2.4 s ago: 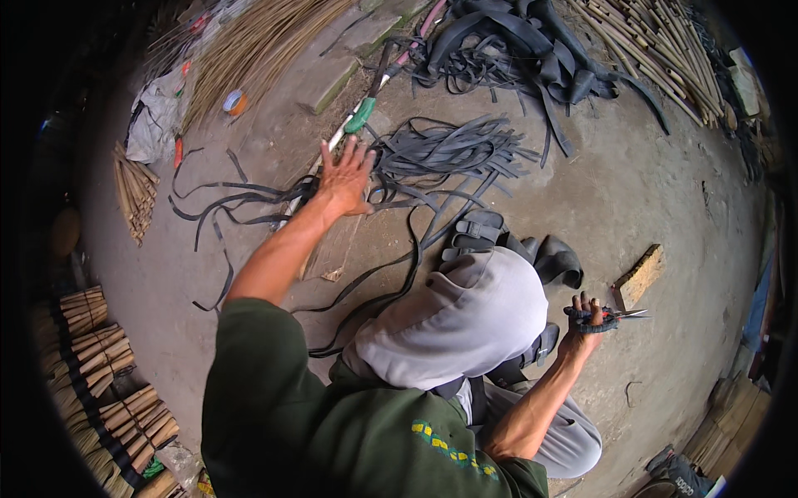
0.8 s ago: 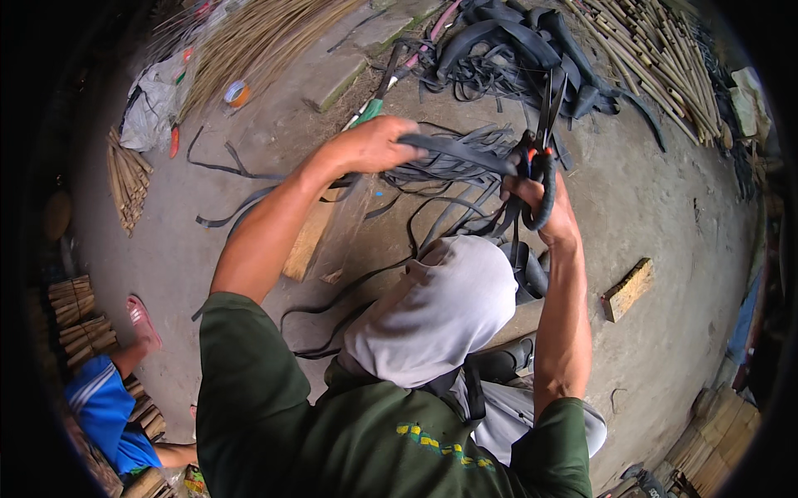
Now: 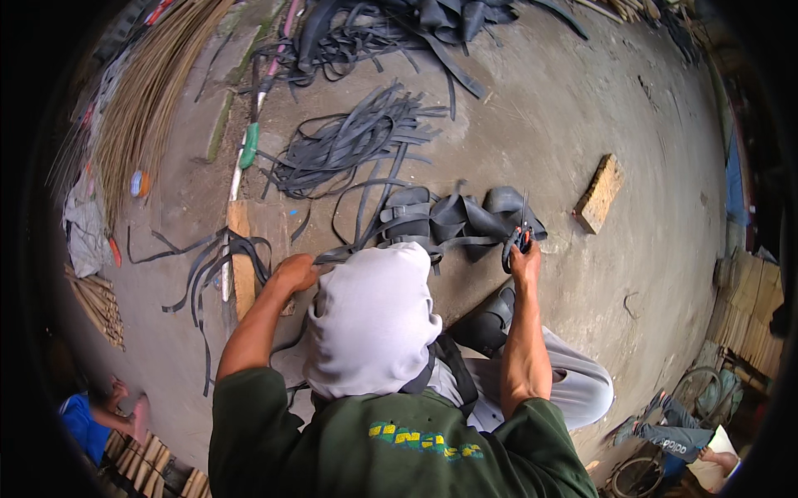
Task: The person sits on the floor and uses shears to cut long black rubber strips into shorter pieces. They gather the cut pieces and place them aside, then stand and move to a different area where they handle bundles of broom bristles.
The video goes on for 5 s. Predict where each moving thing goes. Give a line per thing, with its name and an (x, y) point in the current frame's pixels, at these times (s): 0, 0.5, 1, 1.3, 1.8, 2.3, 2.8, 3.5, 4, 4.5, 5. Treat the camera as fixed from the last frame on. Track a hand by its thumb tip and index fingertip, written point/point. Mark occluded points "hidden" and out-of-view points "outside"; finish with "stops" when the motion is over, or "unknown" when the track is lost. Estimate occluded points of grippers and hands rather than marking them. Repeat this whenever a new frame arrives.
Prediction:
black and orange shears: (524, 233) (515, 251) stops
bunch of long black rubber strips: (277, 271) (350, 248) (396, 237) (431, 233) (453, 223) (456, 218) (430, 220) (438, 219) (446, 221) (443, 223) (442, 227)
left hand: (315, 271)/(310, 272) (419, 202)/(401, 198) (445, 196)/(444, 185) (452, 205)/(457, 205) (454, 214)/(451, 213) (462, 201)/(447, 212) (446, 192)/(442, 202) (434, 196)/(434, 203) (446, 198)/(449, 208) (444, 196)/(449, 202) (443, 198)/(442, 205)
right hand: (507, 244)/(520, 239) (511, 258)/(515, 264) (462, 232)/(459, 244) (471, 227)/(470, 223) (465, 219)/(456, 225) (468, 213)/(467, 213) (466, 228)/(460, 236) (441, 219)/(436, 219) (449, 218)/(443, 226) (450, 219)/(444, 220) (467, 219)/(464, 221)

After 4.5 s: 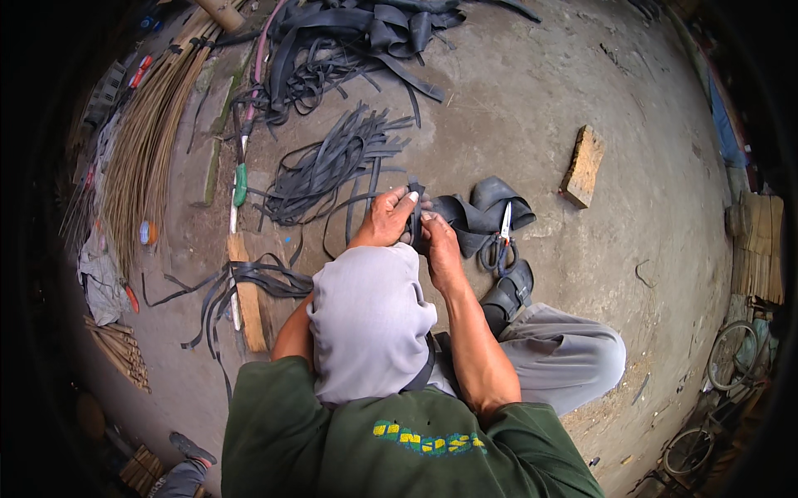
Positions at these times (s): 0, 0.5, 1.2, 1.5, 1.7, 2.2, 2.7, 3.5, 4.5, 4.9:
bunch of long black rubber strips: (414, 219) (412, 222) (423, 225) (423, 225) (427, 226) (421, 221) (424, 221) (414, 206) (375, 161) (371, 182)
left hand: (414, 196)/(422, 201) (412, 198)/(415, 205) (421, 216)/(422, 217) (419, 218)/(420, 221) (425, 225)/(422, 218) (421, 220)/(420, 213) (411, 240)/(418, 221) (410, 204)/(409, 202) (386, 167)/(393, 161) (388, 196)/(377, 188)
right hand: (424, 216)/(419, 219) (439, 212)/(437, 215) (432, 211)/(436, 209) (433, 214)/(435, 211) (438, 209)/(440, 208) (431, 213)/(430, 194) (432, 213)/(434, 212) (421, 198)/(422, 187) (388, 147)/(383, 143) (409, 136)/(400, 131)

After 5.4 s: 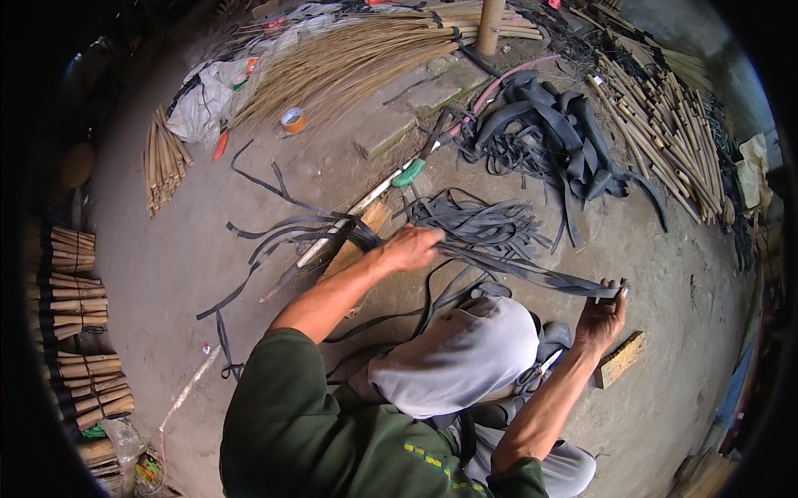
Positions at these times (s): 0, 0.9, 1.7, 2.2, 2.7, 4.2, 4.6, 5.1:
bunch of long black rubber strips: (455, 250) (409, 267) (384, 244) (359, 241) (369, 269) (411, 300) (423, 298) (418, 300)
left hand: (436, 250)/(432, 245) (314, 222)/(302, 223) (253, 160)/(251, 164) (172, 136)/(163, 142) (237, 203)/(234, 204) (464, 238)/(467, 198) (461, 237)/(460, 215) (467, 213)/(459, 195)
right hand: (623, 293)/(622, 282) (638, 328)/(637, 315) (638, 340)/(643, 332) (619, 307)/(614, 297) (587, 297)/(585, 294) (513, 329)/(511, 329) (509, 303)/(513, 300) (505, 316)/(508, 313)

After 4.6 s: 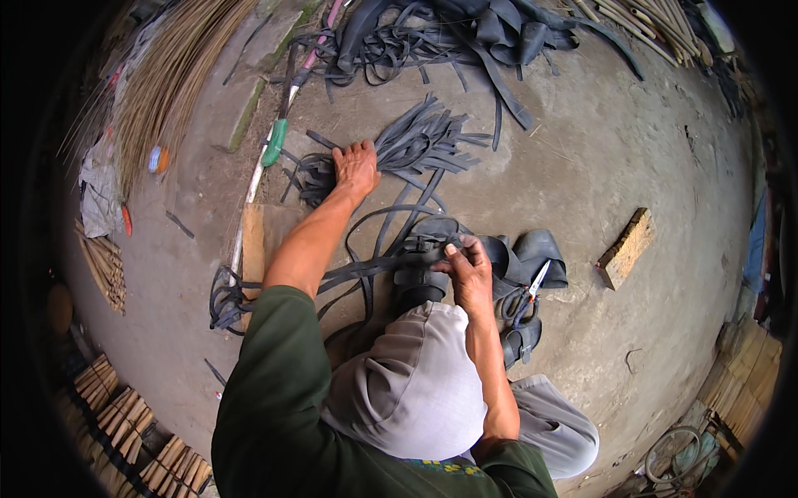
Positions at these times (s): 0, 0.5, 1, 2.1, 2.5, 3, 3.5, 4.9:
black and orange shears: (530, 294) (530, 294) (529, 292) (523, 295) (528, 297) (545, 287) (529, 255) (654, 368)
bundle of short black rubber strips: (389, 149) (376, 141) (263, 108) (335, 121) (330, 124) (318, 132) (330, 141) (210, 474)
left hand: (376, 173)/(364, 149) (365, 146)/(350, 129) (251, 108)/(254, 91) (353, 141)/(327, 139) (346, 145)/(336, 146) (320, 137)/(303, 140) (352, 161)/(322, 160) outside/(189, 496)
right hand: (448, 248)/(454, 240) (454, 258)/(459, 249) (519, 299)/(533, 296) (509, 306)/(521, 308) (513, 305)/(526, 308) (530, 296)/(543, 296) (512, 270)/(529, 265) (645, 395)/(649, 360)

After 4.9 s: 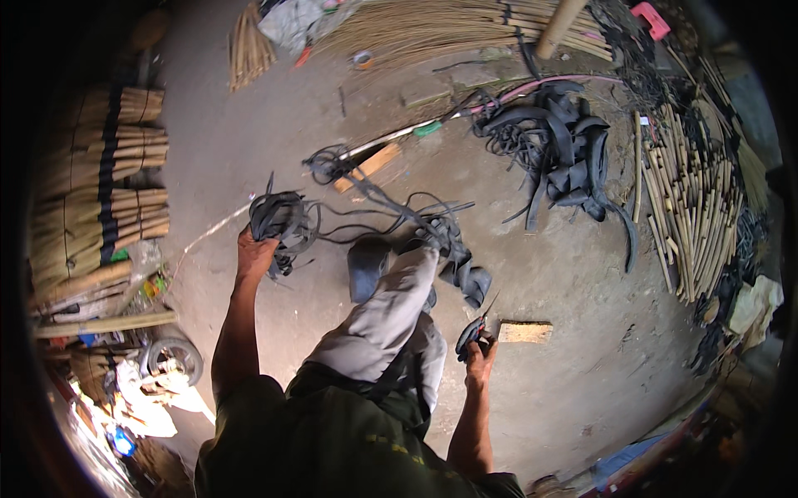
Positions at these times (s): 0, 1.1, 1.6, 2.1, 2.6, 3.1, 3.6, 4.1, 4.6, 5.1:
black and orange shears: (480, 326) (429, 271) (408, 227) (343, 215) (312, 225) (259, 178) (272, 131) (283, 36) (311, 60) (310, 35)
bundle of short black rubber strips: (282, 224) (227, 245) (222, 184) (233, 107) outside (282, 6) stops
left hand: (275, 239)/(272, 223) (184, 239)/(182, 229) (154, 171)/(153, 157) (171, 81)/(172, 71) outside (169, 121)/(167, 127) (162, 93)/(164, 98) (160, 100)/(162, 107) (159, 101)/(157, 109) (170, 93)/(174, 97)
right hand: (470, 342)/(482, 333) (353, 267)/(370, 258) (300, 212)/(316, 206) (260, 176)/(272, 175) (224, 169)/(238, 165) (183, 124)/(196, 123) (196, 83)/(212, 82) (198, 13)/(214, 5) (219, 22)/(237, 16) (193, 153)/(205, 158)

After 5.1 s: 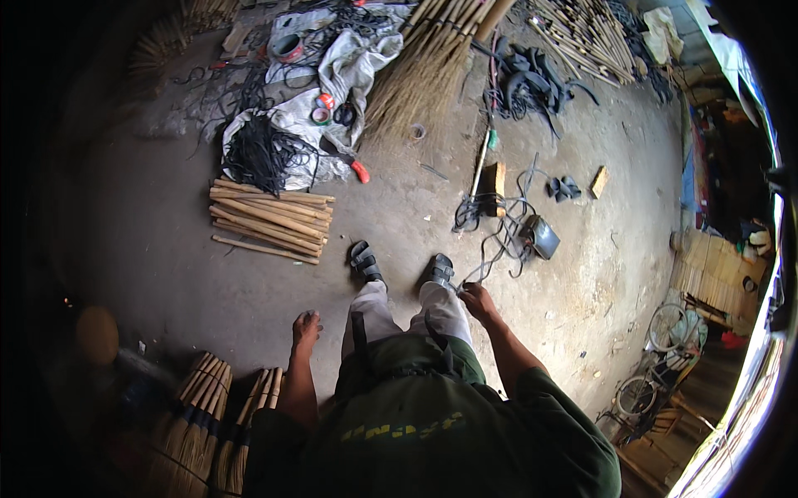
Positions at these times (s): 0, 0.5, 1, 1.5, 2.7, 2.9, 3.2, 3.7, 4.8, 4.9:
bunch of long black rubber strips: (493, 214) (493, 214) (493, 214) (493, 214) (480, 222) (476, 223) (470, 225) (513, 197) (528, 159) (528, 159)
small black padded stool: (539, 238) (539, 238) (539, 238) (539, 238) (539, 238) (539, 238) (537, 237) (540, 257) (554, 258) (552, 258)
left hand: (316, 313)/(316, 314) (363, 292)/(355, 293) (463, 296)/(453, 293) (476, 257)/(463, 252) (489, 233)/(475, 229) (491, 238)/(473, 230) (486, 239)/(473, 237) (543, 198)/(541, 194) (434, 365)/(430, 370) (436, 368)/(433, 373)
right hand: (460, 292)/(464, 285) (520, 309)/(519, 307) (547, 301)/(543, 301) (546, 303)/(544, 303) (491, 227)/(483, 229) (507, 234)/(507, 231) (540, 236)/(543, 223) (546, 264)/(552, 262) (558, 259)/(563, 248) (555, 258)/(560, 246)

